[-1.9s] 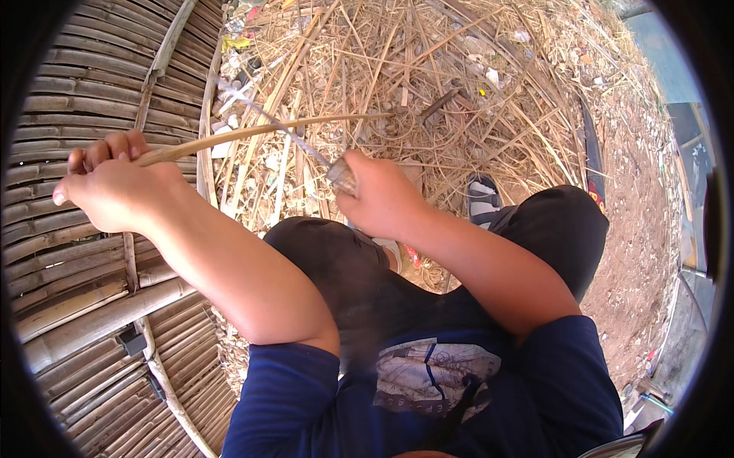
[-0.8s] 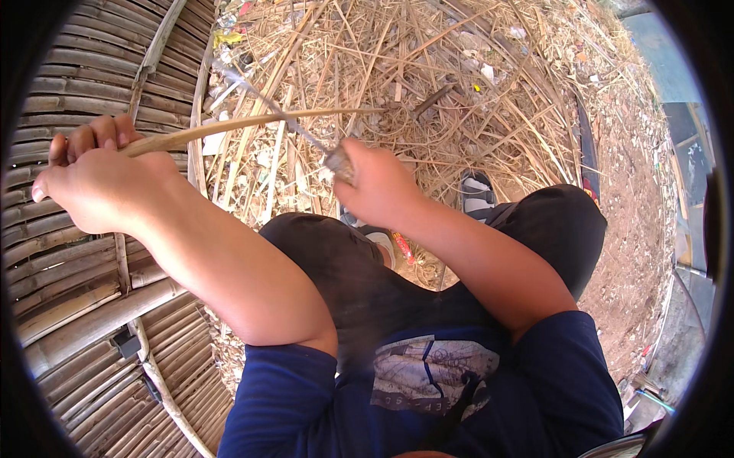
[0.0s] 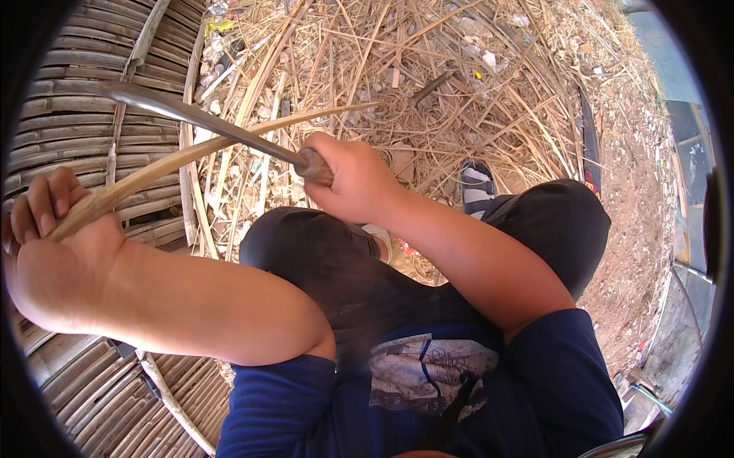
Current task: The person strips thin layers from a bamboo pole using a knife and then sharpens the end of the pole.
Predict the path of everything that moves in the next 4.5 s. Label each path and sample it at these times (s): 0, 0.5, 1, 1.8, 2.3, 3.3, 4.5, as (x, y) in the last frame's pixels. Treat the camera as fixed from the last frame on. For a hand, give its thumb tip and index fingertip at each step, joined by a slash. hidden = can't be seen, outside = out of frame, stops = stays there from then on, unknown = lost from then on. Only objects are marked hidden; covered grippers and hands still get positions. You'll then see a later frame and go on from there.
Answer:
long bamboo strip: (229, 139) (227, 119) (238, 125) (241, 105) (227, 108) (243, 103) (240, 107)
long knife with wooden handle: (235, 133) (296, 112) (340, 103) (271, 107) (252, 94) (340, 101) (375, 115)
right hand: (312, 182)/(309, 158) (332, 168)/(337, 149) (358, 160)/(367, 147) (322, 169)/(325, 144) (322, 154)/(320, 133) (363, 152)/(366, 138) (386, 160)/(394, 150)

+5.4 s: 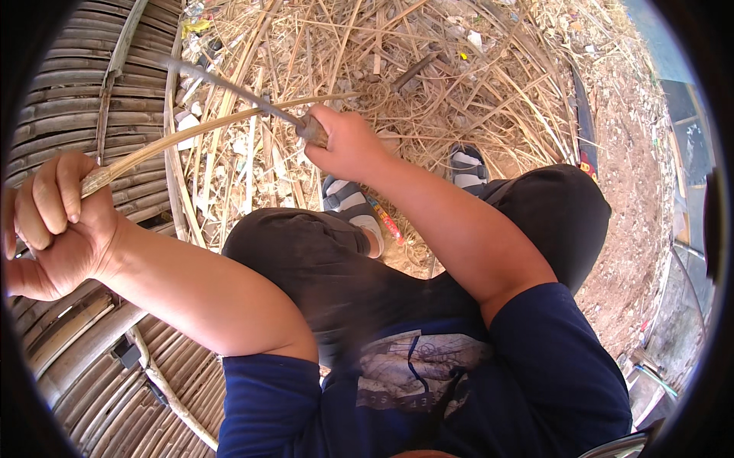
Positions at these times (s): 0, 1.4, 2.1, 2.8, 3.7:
long bamboo strip: (206, 126) (213, 125) (185, 120) (181, 135) (191, 130)
long knife with wooden handle: (258, 102) (339, 110) (271, 86) (248, 112) (273, 102)
right hand: (313, 151)/(316, 129) (358, 155)/(367, 143) (306, 148)/(314, 133) (283, 163)/(285, 142) (314, 165)/(320, 148)

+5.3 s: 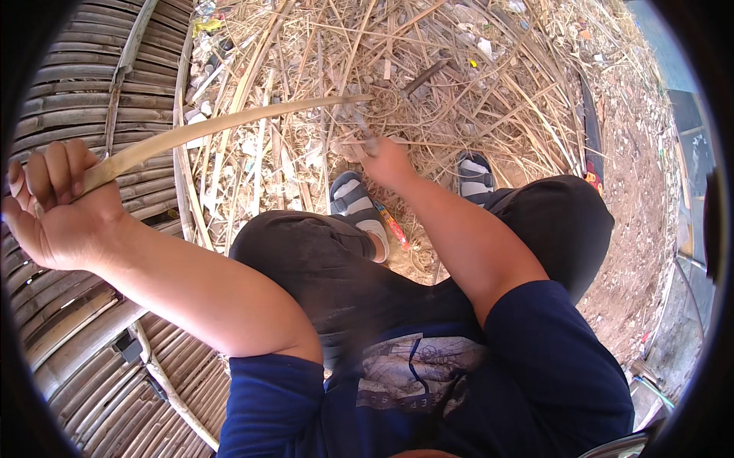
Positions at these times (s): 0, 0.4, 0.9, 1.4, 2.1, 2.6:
long bamboo strip: (222, 121) (206, 127) (169, 138) hidden outside hidden
long knife with wooden handle: (359, 119) (319, 105) (368, 58) (517, 30) (518, 55) (459, 62)
right hand: (365, 156)/(373, 146) (345, 158)/(353, 136) (381, 114)/(387, 103) (553, 115)/(555, 94) (560, 125)/(556, 103) (518, 122)/(516, 96)

